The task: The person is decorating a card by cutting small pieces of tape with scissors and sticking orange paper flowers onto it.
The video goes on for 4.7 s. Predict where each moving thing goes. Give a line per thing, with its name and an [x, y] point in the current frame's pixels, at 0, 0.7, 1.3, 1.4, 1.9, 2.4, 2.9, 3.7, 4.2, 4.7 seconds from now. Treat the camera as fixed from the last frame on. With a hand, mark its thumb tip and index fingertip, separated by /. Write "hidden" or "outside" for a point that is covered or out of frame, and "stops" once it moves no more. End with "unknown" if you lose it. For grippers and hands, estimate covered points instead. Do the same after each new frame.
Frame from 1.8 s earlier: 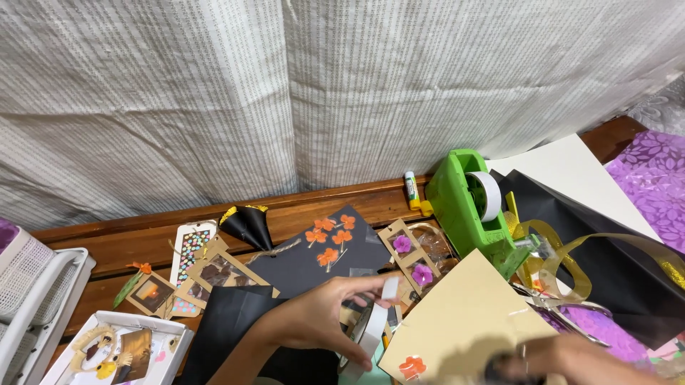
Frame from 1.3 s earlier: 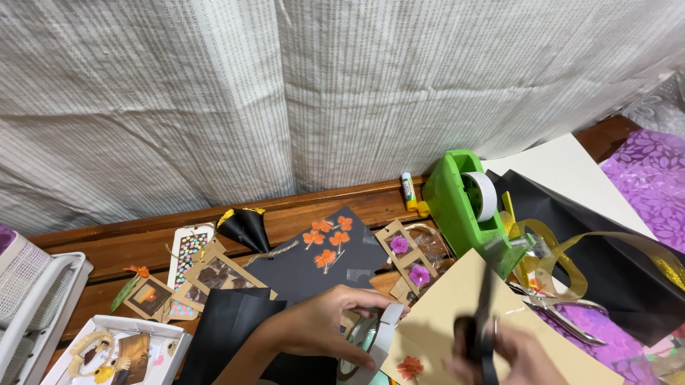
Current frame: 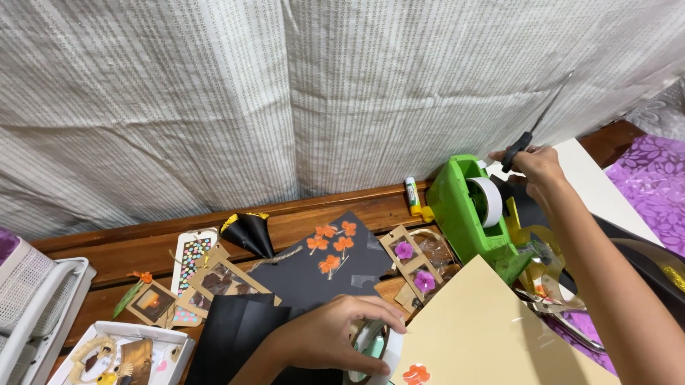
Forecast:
black-handled scissors: [529, 133] [547, 144] [468, 350] [464, 338] [435, 277] [423, 274] [420, 271] [467, 326] [445, 322] [445, 326]
white double-sided tape roll: [374, 353] [370, 345] [365, 342] [367, 342] [368, 335] stops
left hand: [388, 369]/[406, 337] [383, 364]/[392, 330] [381, 338]/[395, 324] [382, 338]/[397, 323] [389, 334]/[401, 304] [392, 335]/[398, 293] [390, 341]/[396, 295] [383, 337]/[392, 292] [384, 344]/[394, 296] [383, 348]/[395, 297]
right hand: [489, 154]/[505, 155] [531, 163]/[518, 166] outside/[491, 338] [485, 379]/[478, 347] [393, 315]/[402, 302] [388, 303]/[400, 297] [391, 295]/[403, 291] [528, 355]/[504, 348] [482, 344]/[450, 336] [475, 346]/[444, 338]

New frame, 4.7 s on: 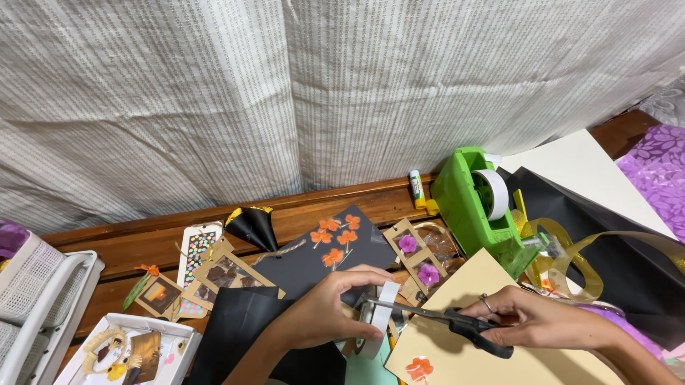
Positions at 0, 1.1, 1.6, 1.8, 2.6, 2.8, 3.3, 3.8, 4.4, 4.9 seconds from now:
white double-sided tape roll: [369, 323] [370, 375] outside stops
small beige rectangular card: hidden hidden hidden [428, 382] [450, 341] [459, 292] [417, 316] [424, 312] [416, 319] [413, 319]
orange paper flower: [418, 369] [418, 369] [418, 369] [418, 369] [446, 310] [458, 254] [433, 277] [421, 287] [416, 306] [413, 307]
small white tape piece with paper backing: [389, 292] [421, 341] [425, 357] [442, 372] [471, 243] [512, 176] [473, 162] [449, 177] [450, 177] [432, 294]
left hand: [385, 338]/[397, 289] [384, 364]/[426, 337] [402, 371]/[437, 358] [395, 333]/[412, 330] [423, 299]/[423, 281] [433, 258]/[442, 254] [426, 276]/[447, 273] [413, 300]/[431, 286] [404, 309]/[413, 292] [408, 308]/[416, 289]

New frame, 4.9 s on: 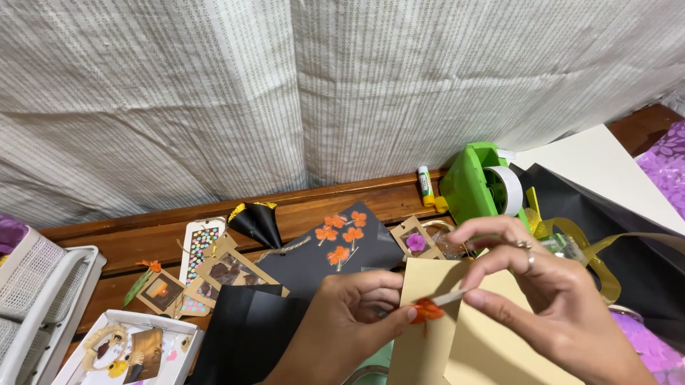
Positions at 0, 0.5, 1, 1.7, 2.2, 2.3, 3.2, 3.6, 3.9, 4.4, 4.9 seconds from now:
small beige rectangular card: [428, 324] [426, 319] [423, 299] [419, 332] [421, 330] [421, 327] [418, 323] [426, 323] [425, 320] [423, 305] [416, 295]
orange paper flower: [427, 310] [426, 313] [422, 302] [424, 331] [427, 328] [427, 327] [424, 324] [426, 324] [427, 319] [425, 309] [418, 305]
small white tape piece with paper backing: [448, 297] [430, 296] [426, 283] [425, 295] [424, 304] [422, 301] [420, 297] [424, 295] [422, 286] [410, 264] [407, 262]
left hand: [422, 312]/[429, 291] [421, 311]/[430, 294] [420, 302]/[417, 266] [433, 321]/[445, 313] [433, 322]/[447, 303] [431, 321]/[447, 302] [419, 318]/[441, 283] [425, 319]/[437, 294] [421, 313]/[430, 277] [425, 307]/[414, 259] [419, 305]/[425, 268]
right hand: [471, 291]/[466, 293] [443, 288]/[443, 296] [443, 280]/[441, 282] [438, 302]/[441, 308] [432, 292]/[437, 298] [431, 291]/[433, 296] [427, 288]/[433, 283] [431, 285]/[440, 243] [427, 282]/[432, 228] [414, 285]/[415, 265] [401, 281]/[410, 268]

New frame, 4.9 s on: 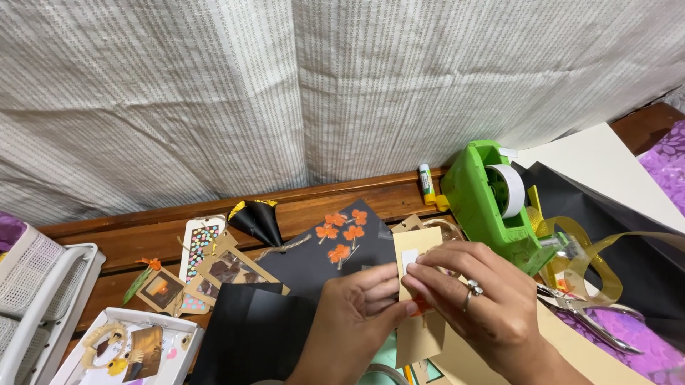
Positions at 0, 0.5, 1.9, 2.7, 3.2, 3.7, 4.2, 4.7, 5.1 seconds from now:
small beige rectangular card: [420, 295] [413, 292] [408, 287] [410, 277] [409, 271] [409, 274] [412, 278] [411, 271] [424, 288]
orange paper flower: [421, 305] hidden [409, 302] hidden hidden [410, 287] [417, 285] [416, 286] [432, 295]
small white tape piece with paper backing: [410, 261] [408, 260] [405, 259] [412, 263] [408, 262] [490, 240] [503, 289] stops
left hand: [422, 305]/[427, 268] [415, 303]/[422, 267] [406, 301]/[414, 266] [401, 296]/[410, 270] [406, 293]/[412, 254] [403, 294]/[402, 257] [408, 293]/[404, 251] [411, 291]/[411, 257] [414, 298]/[422, 265]
right hand: [405, 281]/[414, 267] [406, 282]/[411, 272] [410, 283]/[409, 273] [412, 293]/[418, 283] [406, 288]/[413, 274] [497, 251]/[516, 259] [490, 263]/[485, 247] [426, 288]/[428, 287] [452, 292]/[459, 298]

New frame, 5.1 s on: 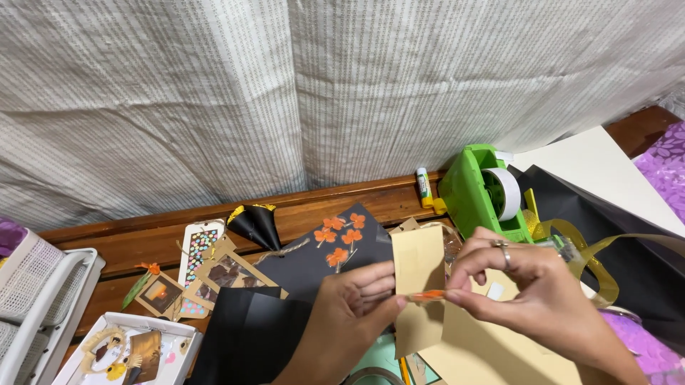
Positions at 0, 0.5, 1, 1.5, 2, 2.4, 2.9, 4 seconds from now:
small beige rectangular card: [420, 289] [426, 301] stops
orange paper flower: [427, 295] [418, 277] [416, 278] [415, 278] stops
left hand: [410, 299]/[418, 266] [421, 315]/[424, 274] [416, 291]/[431, 279] [415, 292]/[427, 283] [407, 284]/[413, 294] [405, 282]/[412, 301] [402, 285]/[415, 299] [384, 268]/[414, 268]
right hand: [446, 292]/[453, 298] [433, 273]/[437, 276] [429, 274]/[433, 278] [429, 274]/[432, 276] [425, 276]/[430, 278] [425, 273]/[428, 274] [424, 276]/[426, 275] [424, 268]/[411, 273]

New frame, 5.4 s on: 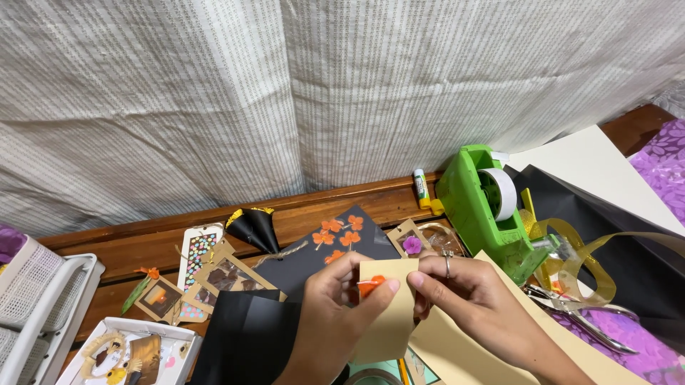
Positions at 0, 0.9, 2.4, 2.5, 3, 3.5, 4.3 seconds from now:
small beige rectangular card: [385, 309] [271, 213] [340, 233] [340, 233] [341, 233] [342, 232] [349, 235]
orange paper flower: [371, 286] [253, 171] [332, 198] [333, 200] [331, 200] [328, 198] [333, 207]
left hand: [392, 279]/[378, 293] [280, 217]/[292, 188] [330, 233]/[359, 210] [344, 239]/[361, 212] [347, 241]/[362, 211] [349, 240]/[360, 206] [356, 249]/[361, 212]
right hand: [413, 278]/[413, 308] [379, 258]/[369, 248] [361, 232]/[372, 204] [358, 231]/[371, 204] [360, 235]/[375, 208] [364, 230]/[362, 235] [366, 236]/[373, 239]

